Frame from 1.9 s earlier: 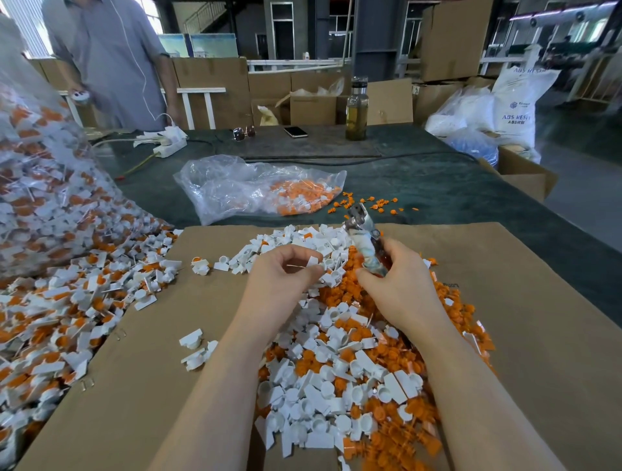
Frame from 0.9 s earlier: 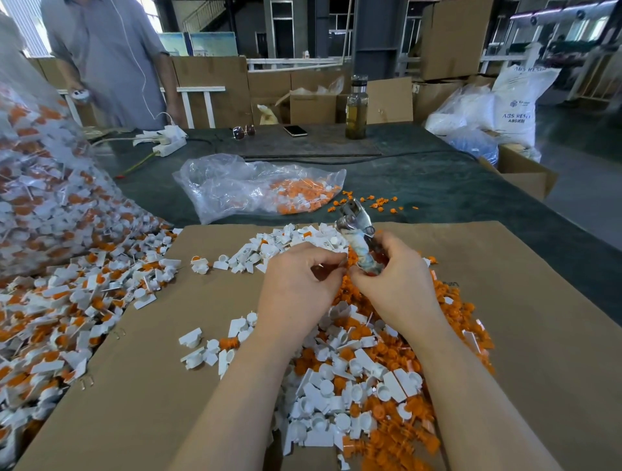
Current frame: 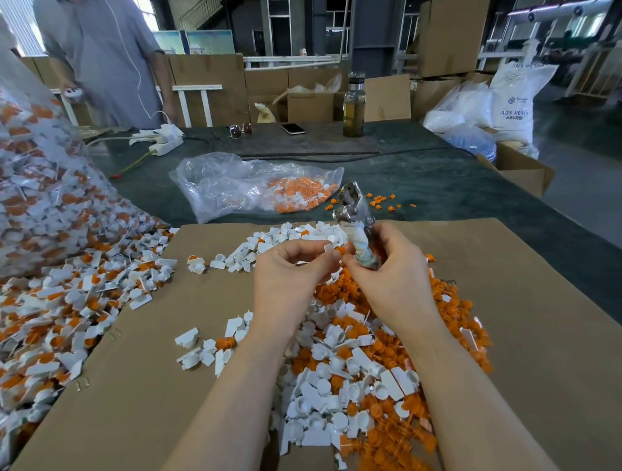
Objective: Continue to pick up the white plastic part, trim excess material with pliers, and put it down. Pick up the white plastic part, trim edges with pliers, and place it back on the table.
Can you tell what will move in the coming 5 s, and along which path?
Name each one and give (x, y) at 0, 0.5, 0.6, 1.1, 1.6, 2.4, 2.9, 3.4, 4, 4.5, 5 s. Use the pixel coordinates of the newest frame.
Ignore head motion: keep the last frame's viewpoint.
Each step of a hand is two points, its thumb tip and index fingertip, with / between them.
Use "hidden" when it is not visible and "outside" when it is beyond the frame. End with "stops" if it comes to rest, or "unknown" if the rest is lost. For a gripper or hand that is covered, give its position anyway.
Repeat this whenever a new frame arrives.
pliers with taped red handles: (359, 235) (364, 235) (363, 236) (348, 253) (339, 262) (336, 266) (344, 260) (340, 263) (324, 261) (382, 239) (356, 253)
white plastic part: (328, 249) (315, 243) (315, 243) (305, 236) (302, 233) (298, 233) (200, 256) hidden hidden hidden hidden
orange plastic insert: (342, 250) (326, 244) (326, 243) (315, 237) (310, 234) (307, 233) (194, 256) hidden hidden hidden hidden
left hand: (337, 249)/(332, 247) (322, 244)/(319, 241) (323, 245)/(320, 241) (309, 239)/(309, 237) (309, 237)/(308, 231) (305, 237)/(305, 232) (201, 261)/(208, 256) (175, 254)/(174, 251) (340, 270)/(329, 252) (285, 253)/(270, 246) (313, 276)/(284, 270)
right hand: (341, 252)/(354, 227) (346, 249)/(350, 239) (344, 249)/(346, 242) (335, 274)/(340, 264) (331, 285)/(332, 279) (337, 284)/(335, 284) (338, 277)/(342, 272) (340, 280)/(347, 275) (325, 288)/(327, 255) (391, 270)/(414, 249) (372, 282)/(382, 274)

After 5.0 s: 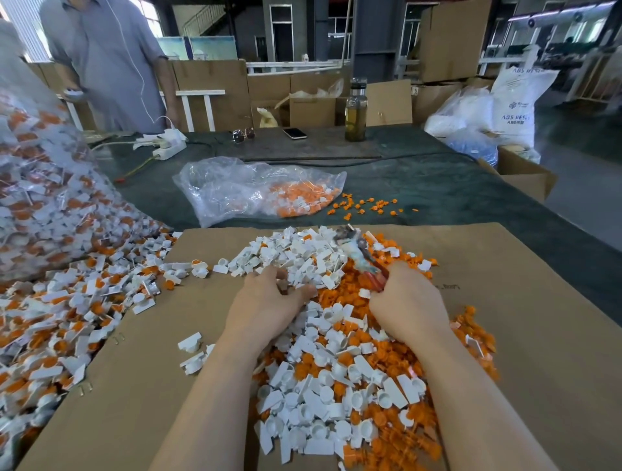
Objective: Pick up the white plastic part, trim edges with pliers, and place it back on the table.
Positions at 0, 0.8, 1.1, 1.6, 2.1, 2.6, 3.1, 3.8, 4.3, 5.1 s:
pliers with taped red handles: (360, 257) (346, 257) (338, 264) (359, 234) (370, 220) (353, 227) (344, 231) (362, 223) (351, 229) (342, 232)
white plastic part: hidden (300, 287) (302, 286) (310, 266) (330, 270) (339, 262) (327, 262) (330, 261) stops
left hand: (317, 280)/(287, 274) (311, 289)/(309, 274) (309, 286)/(305, 280) (315, 264)/(304, 265) (336, 273)/(314, 270) (340, 266)/(334, 267) (333, 269)/(322, 261) (339, 271)/(328, 267) (341, 263)/(330, 258) (340, 265)/(338, 259)
right hand: (375, 286)/(385, 279) (356, 281)/(364, 261) (360, 284)/(367, 269) (354, 262)/(370, 254) (345, 257)/(354, 257) (337, 267)/(339, 254) (329, 264)/(334, 258) (342, 251)/(344, 248) (340, 254)/(347, 243) (342, 261)/(348, 256)

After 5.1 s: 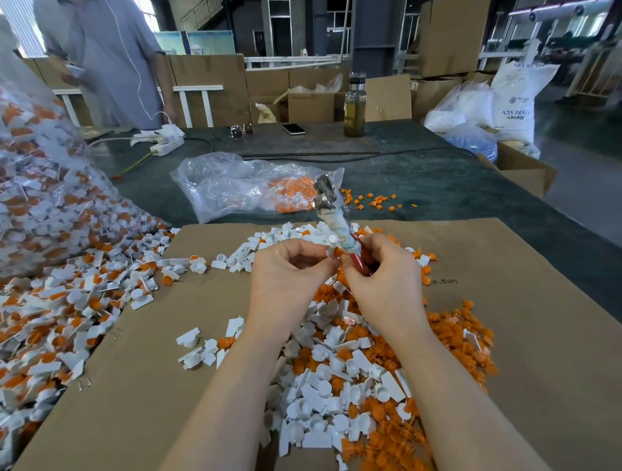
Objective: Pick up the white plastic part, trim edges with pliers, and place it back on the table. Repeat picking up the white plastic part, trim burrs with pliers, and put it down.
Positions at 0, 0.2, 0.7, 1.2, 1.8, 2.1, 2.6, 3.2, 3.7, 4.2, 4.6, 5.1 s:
pliers with taped red handles: (340, 227) (340, 229) (345, 227) (337, 253) (329, 258) (327, 258) (364, 236) (352, 254) (350, 254) (359, 231) (357, 224) (350, 224)
white plastic part: (330, 253) (331, 253) (312, 244) (290, 232) (286, 232) (285, 232) (190, 264) hidden hidden hidden hidden hidden
white plastic part: hidden hidden hidden hidden hidden hidden hidden hidden hidden (297, 255) (315, 249) (323, 248)
orange plastic insert: (338, 253) (338, 253) (322, 244) (299, 232) (294, 232) (293, 233) (184, 264) hidden hidden hidden hidden hidden
orange plastic insert: hidden hidden hidden hidden hidden hidden hidden hidden hidden hidden (351, 247) (334, 252)
left hand: (338, 260)/(335, 254) (338, 260)/(336, 254) (318, 244)/(314, 244) (295, 237)/(296, 236) (292, 236)/(293, 234) (292, 236)/(292, 234) (190, 270)/(195, 263) (267, 245)/(259, 245) (299, 277)/(295, 283) (299, 261)/(299, 246) (314, 255)/(313, 251) (324, 253)/(322, 252)
right hand: (340, 255)/(346, 251) (337, 256)/(342, 249) (338, 266)/(338, 250) (336, 295)/(339, 272) (344, 292)/(331, 284) (342, 291)/(334, 288) (367, 257)/(373, 272) (350, 274)/(366, 276) (352, 271)/(365, 274) (354, 257)/(355, 255) (347, 254)/(352, 248) (337, 252)/(343, 241)

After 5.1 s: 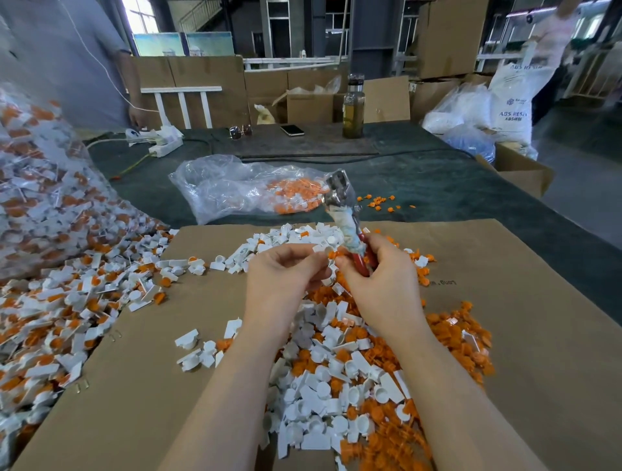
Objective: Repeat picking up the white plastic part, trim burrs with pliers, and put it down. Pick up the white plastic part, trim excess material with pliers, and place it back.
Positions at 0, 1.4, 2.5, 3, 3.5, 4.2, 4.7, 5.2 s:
pliers with taped red handles: (348, 225) (348, 226) (338, 254) (329, 260) (321, 263) (367, 237) (359, 256) (351, 268)
white plastic part: (322, 250) (330, 254) (293, 237) (285, 233) (279, 233) (190, 263) hidden hidden
orange plastic insert: (332, 253) (340, 254) (303, 238) (292, 233) (287, 233) (184, 264) hidden hidden
left hand: (323, 254)/(320, 254) (336, 253)/(338, 254) (299, 243)/(296, 238) (290, 239)/(288, 234) (286, 238)/(285, 233) (192, 267)/(196, 259) (165, 273)/(164, 265) (279, 281)/(300, 263)
right hand: (336, 254)/(342, 243) (339, 254)/(343, 244) (330, 291)/(333, 279) (333, 299)/(328, 280) (334, 292)/(329, 295) (367, 262)/(372, 273) (363, 277)/(375, 286) (364, 287)/(369, 283)

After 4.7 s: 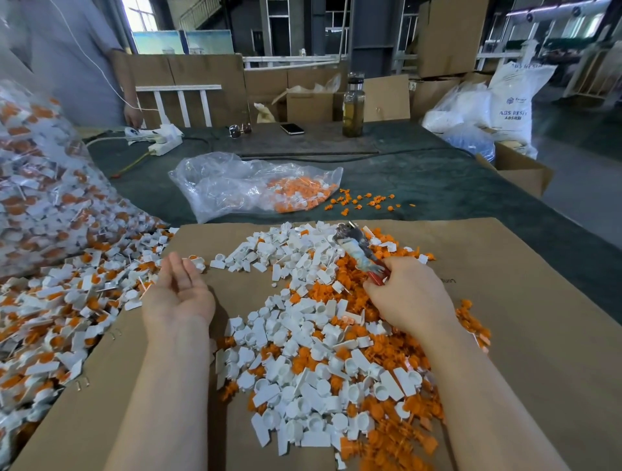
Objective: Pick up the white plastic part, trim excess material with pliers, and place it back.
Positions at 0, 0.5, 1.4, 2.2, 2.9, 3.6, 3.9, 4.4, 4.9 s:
pliers with taped red handles: (359, 254) (351, 266) (363, 240) (358, 226) (358, 222) (350, 225) (352, 223) (351, 220) (360, 218)
white plastic part: hidden hidden (294, 282) (312, 247) (334, 245) (330, 247) (323, 243) (327, 245) (329, 243)
orange plastic insert: hidden hidden hidden (348, 248) (344, 246) (341, 248) (331, 244) (335, 245) (337, 244)
left hand: (165, 271)/(164, 263) (279, 279)/(300, 261) (285, 289)/(299, 271) (315, 250)/(312, 247) (338, 251)/(334, 245) (339, 247)/(335, 246) (326, 243)/(322, 243) (332, 248)/(326, 247) (333, 246)/(329, 246)
right hand: (363, 275)/(375, 284) (364, 285)/(369, 282) (363, 257)/(372, 256) (347, 250)/(354, 251) (343, 247)/(355, 247) (342, 252)/(343, 248) (339, 255)/(337, 247) (337, 246)/(340, 241) (339, 242)/(342, 250)

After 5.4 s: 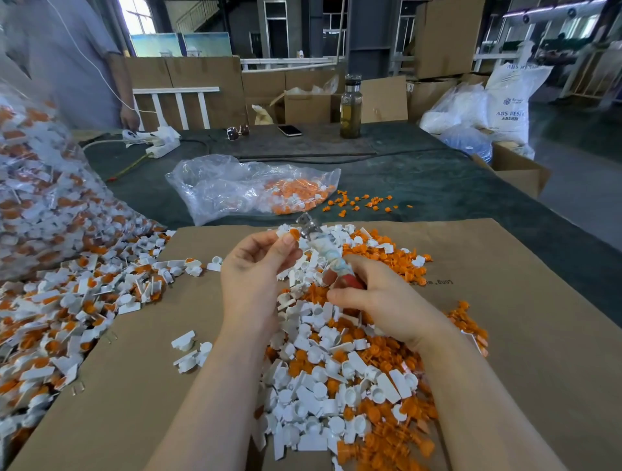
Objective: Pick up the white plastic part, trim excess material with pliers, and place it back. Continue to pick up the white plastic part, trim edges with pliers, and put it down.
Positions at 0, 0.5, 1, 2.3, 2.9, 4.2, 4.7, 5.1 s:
pliers with taped red handles: (328, 253) (321, 261) (316, 263) (354, 258) (346, 264) (362, 218) stops
white plastic part: hidden hidden hidden hidden (282, 294) (321, 254) (324, 250) (321, 247)
left hand: (292, 237)/(287, 237) (286, 235)/(282, 233) (283, 235)/(279, 233) (155, 266)/(165, 260) (290, 295)/(288, 289) (329, 258)/(326, 255) (331, 252)/(329, 247) (327, 250)/(324, 241)
right hand: (322, 292)/(324, 281) (324, 299)/(320, 283) (323, 293)/(324, 297) (356, 274)/(366, 275) (352, 285)/(361, 280) (340, 249)/(342, 235) (341, 250)/(345, 239) (338, 248)/(348, 237)

